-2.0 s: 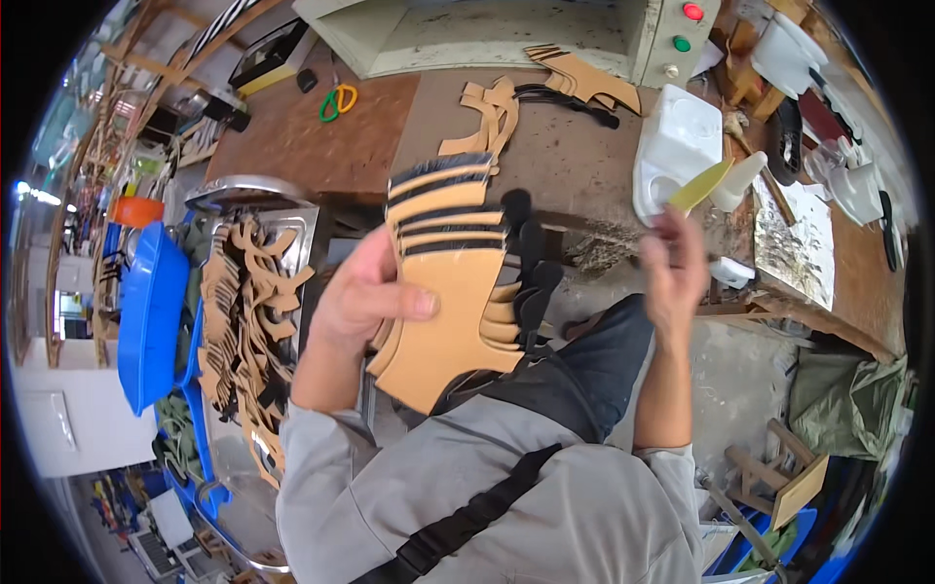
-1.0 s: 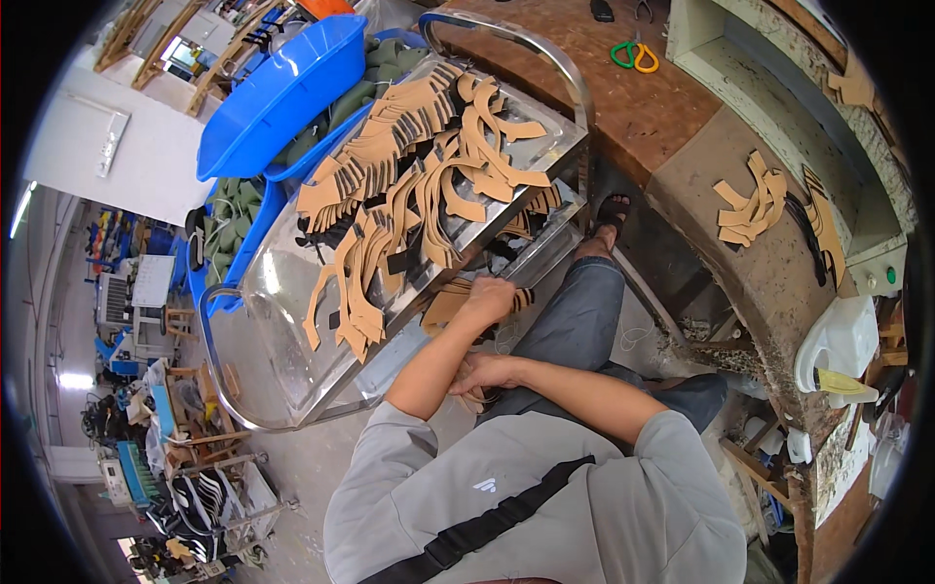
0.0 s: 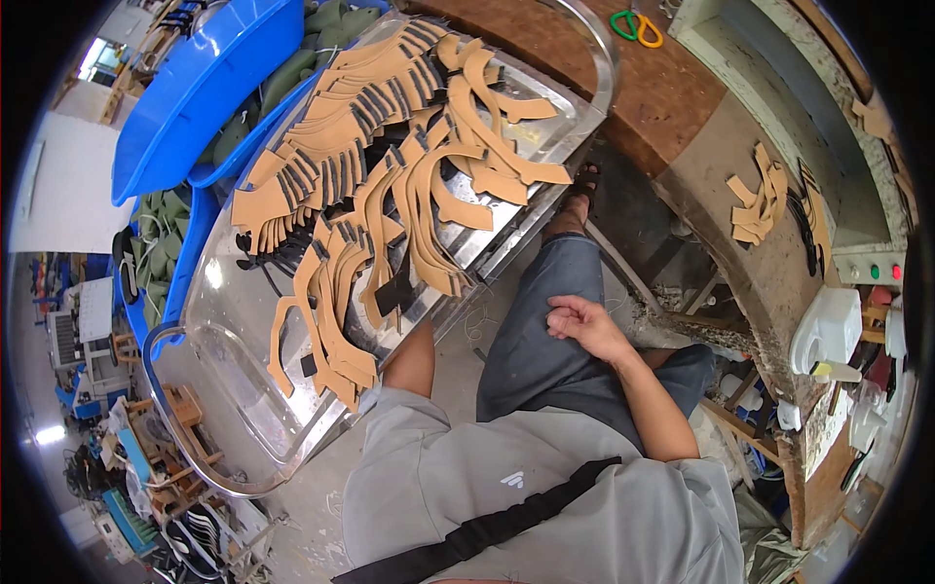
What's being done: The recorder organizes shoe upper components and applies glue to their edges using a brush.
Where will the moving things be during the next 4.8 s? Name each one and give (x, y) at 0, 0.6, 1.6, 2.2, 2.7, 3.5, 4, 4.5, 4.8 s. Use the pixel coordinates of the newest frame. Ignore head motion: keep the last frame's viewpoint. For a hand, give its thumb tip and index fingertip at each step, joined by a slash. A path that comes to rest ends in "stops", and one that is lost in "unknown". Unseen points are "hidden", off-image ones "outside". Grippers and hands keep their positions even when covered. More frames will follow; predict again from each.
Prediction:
left hand: (449, 261)/(442, 249) (635, 537)/(631, 544) unknown
right hand: (552, 323)/(547, 308) (682, 426)/(674, 432) (646, 505)/(622, 505) (685, 501)/(652, 514) (684, 513)/(657, 532) (675, 514)/(652, 522) (709, 531)/(676, 524) (724, 544)/(692, 550) (715, 529)/(686, 520)

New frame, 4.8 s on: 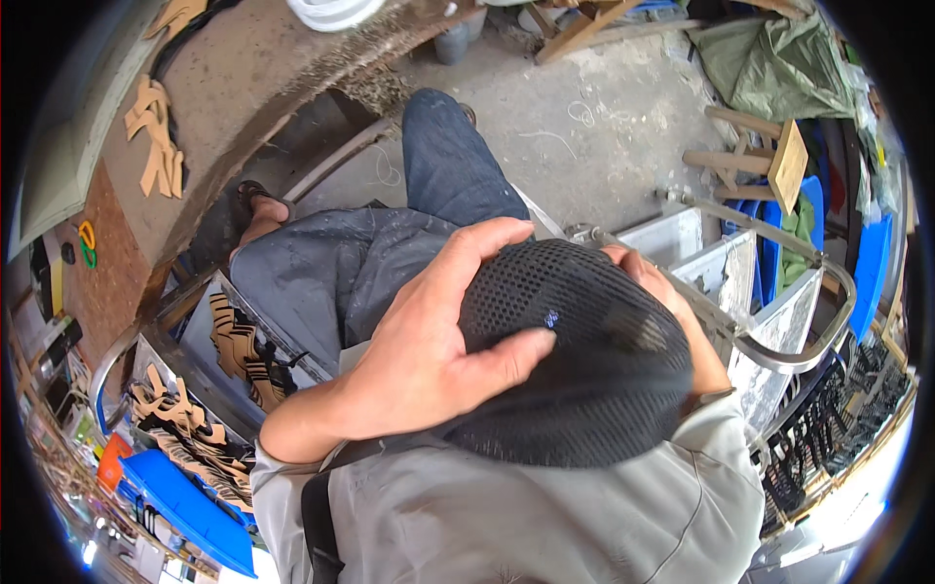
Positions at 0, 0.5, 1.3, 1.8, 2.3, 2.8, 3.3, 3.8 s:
stack of wide tan shoe uppers with black straps: (178, 18) (178, 18) (178, 18) (177, 14) (166, 52) (92, 209) (92, 209) (226, 298)
bunch of narrow curved tan shoe pieces: (155, 136) (155, 136) (155, 136) (155, 136) (155, 136) (157, 232) (163, 205) (53, 403)
left hand: (536, 351)/(522, 238) (386, 549)/(460, 484) (287, 351)/(323, 344) (166, 66)/(163, 61) (158, 113)/(153, 119) (146, 236)/(115, 215) (158, 237)/(149, 226) (46, 386)/(59, 377)
right hand: (616, 262)/(570, 291) (616, 327)/(605, 328) (584, 269)/(585, 261) (403, 187)/(404, 165) (392, 231)/(387, 209) (367, 260)/(357, 237) (317, 255)/(302, 223) (266, 365)/(192, 287)

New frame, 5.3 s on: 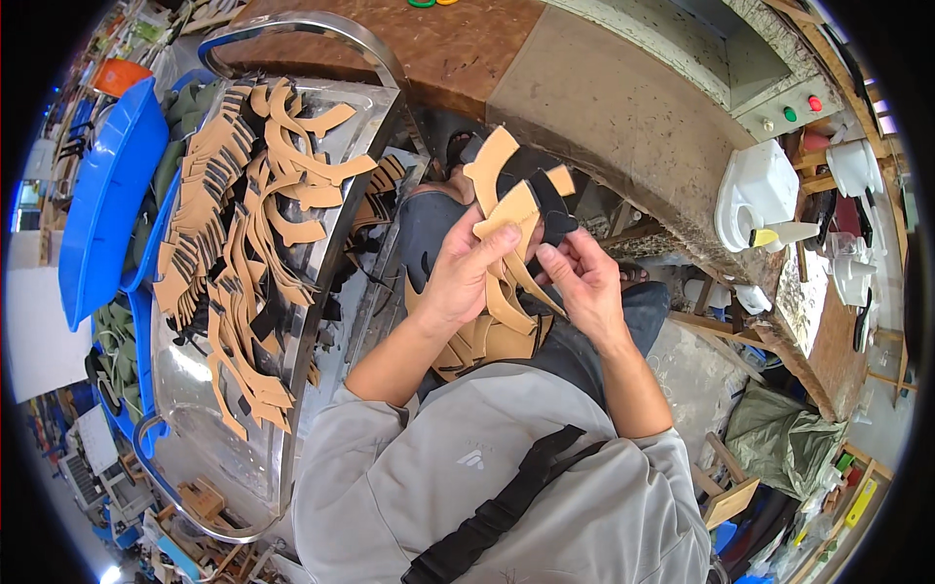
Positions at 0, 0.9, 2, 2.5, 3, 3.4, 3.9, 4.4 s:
bunch of narrow curved tan shoe pieces: (511, 219) (518, 265) (527, 255) (522, 258) (525, 247) (528, 253) (529, 243) (540, 245)
left hand: (515, 230)/(522, 202) (508, 247)/(505, 220) (523, 280)/(522, 241) (524, 277)/(524, 257) (526, 262)/(520, 239) (511, 274)/(510, 237) (515, 276)/(502, 224) (514, 273)/(500, 217)
right hand: (540, 253)/(541, 235) (551, 272)/(547, 224) (549, 256)/(546, 253) (536, 257)/(529, 252) (537, 261)/(533, 256) (553, 241)/(552, 252) (534, 269)/(526, 255) (537, 280)/(529, 262)

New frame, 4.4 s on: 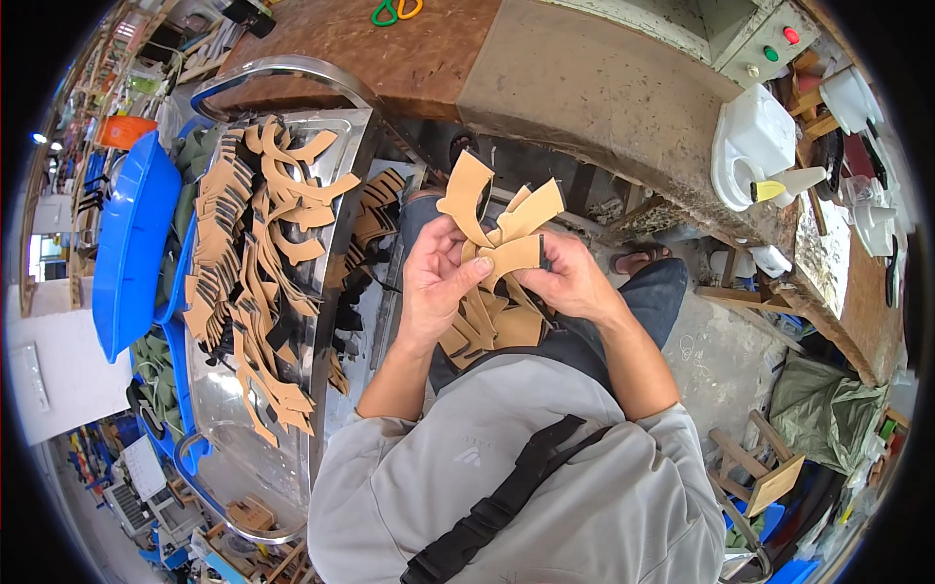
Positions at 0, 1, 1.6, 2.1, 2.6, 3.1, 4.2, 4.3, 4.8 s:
bunch of narrow curved tan shoe pieces: (500, 234) (494, 235) (500, 231) (511, 231) (527, 225) (508, 231) (537, 245) (538, 245) (550, 250)
left hand: (488, 265)/(469, 213) (465, 247)/(460, 221) (476, 241)/(473, 216) (500, 230)/(495, 209) (509, 259)/(508, 240) (490, 240)/(498, 226) (513, 251)/(512, 233) (517, 255)/(516, 235) (444, 264)/(462, 245)
right hand: (518, 269)/(507, 252) (502, 281)/(507, 278) (506, 266)/(501, 253) (505, 272)/(503, 264) (520, 256)/(516, 246) (503, 281)/(522, 288) (521, 260)/(526, 246) (528, 248)/(532, 235) (547, 230)/(533, 238)

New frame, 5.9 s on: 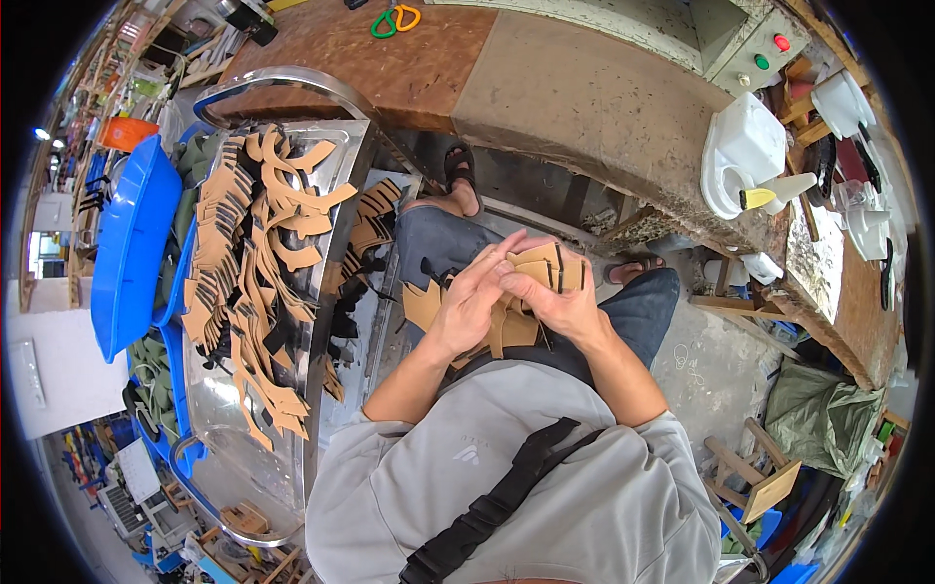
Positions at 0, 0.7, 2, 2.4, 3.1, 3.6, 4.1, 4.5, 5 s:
bunch of narrow curved tan shoe pieces: (529, 274) (518, 270) (506, 267) (506, 269) (506, 266) (520, 272) (493, 291) (501, 286) (519, 278)
left hand: (502, 271)/(520, 248) (500, 280)/(525, 262) (475, 262)/(506, 247) (480, 262)/(505, 250) (497, 281)/(506, 251) (472, 257)/(488, 249) (478, 264)/(500, 271) (495, 269)/(499, 244) (509, 308)/(521, 265)
right hand: (505, 278)/(514, 256) (531, 265)/(541, 218) (518, 279)/(541, 277) (513, 281)/(535, 283) (510, 274)/(528, 273) (532, 274)/(547, 274) (498, 308)/(520, 307) (501, 304)/(525, 299) (524, 288)/(536, 280)

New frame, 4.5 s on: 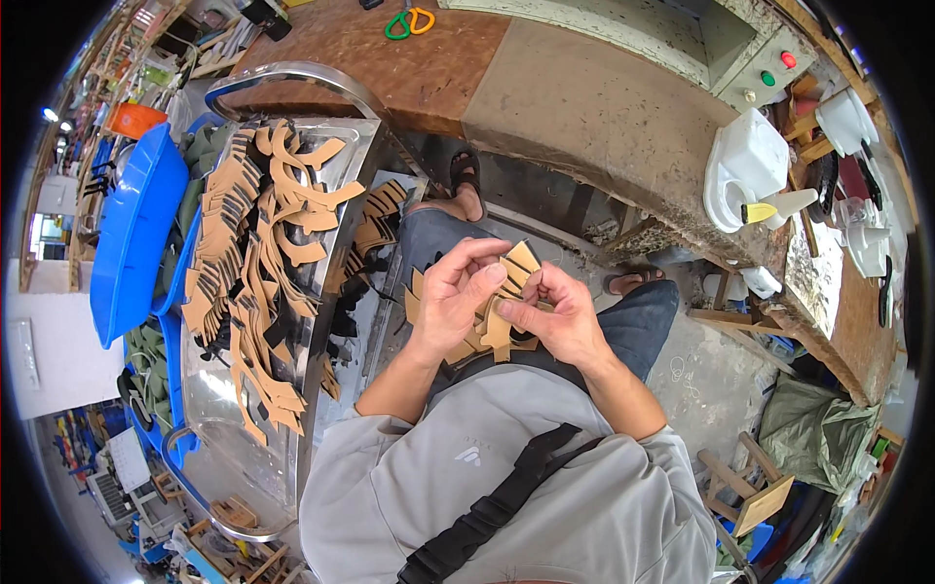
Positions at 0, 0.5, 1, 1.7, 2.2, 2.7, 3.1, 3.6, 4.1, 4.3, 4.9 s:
bunch of narrow curved tan shoe pieces: (505, 289) (523, 282) (526, 281) (496, 275) (538, 257) (571, 231) (580, 232) (563, 243) (561, 252) (556, 255) (551, 245)
yellow-handled glue brush: (760, 212) (760, 212) (760, 212) (760, 212) (754, 214) (761, 214) (764, 242) (643, 223) (666, 195) (682, 187) (674, 212)
left hand: (500, 272)/(505, 247) (512, 311)/(526, 269) (512, 318)/(524, 272) (484, 284)/(505, 238) (527, 264)/(544, 218) (563, 234)/(574, 201) (571, 243)/(586, 199) (561, 256)/(575, 212) (543, 274)/(571, 223) (539, 275)/(565, 225) (535, 267)/(559, 219)
right hand: (504, 307)/(528, 303) (527, 292)/(539, 284) (527, 284)/(546, 284) (743, 238)/(743, 235) (764, 212)/(750, 220) (756, 227)/(759, 218) (765, 247)/(764, 245) (643, 252)/(648, 233) (682, 216)/(677, 207) (688, 187)/(681, 184) (674, 272)/(679, 238)

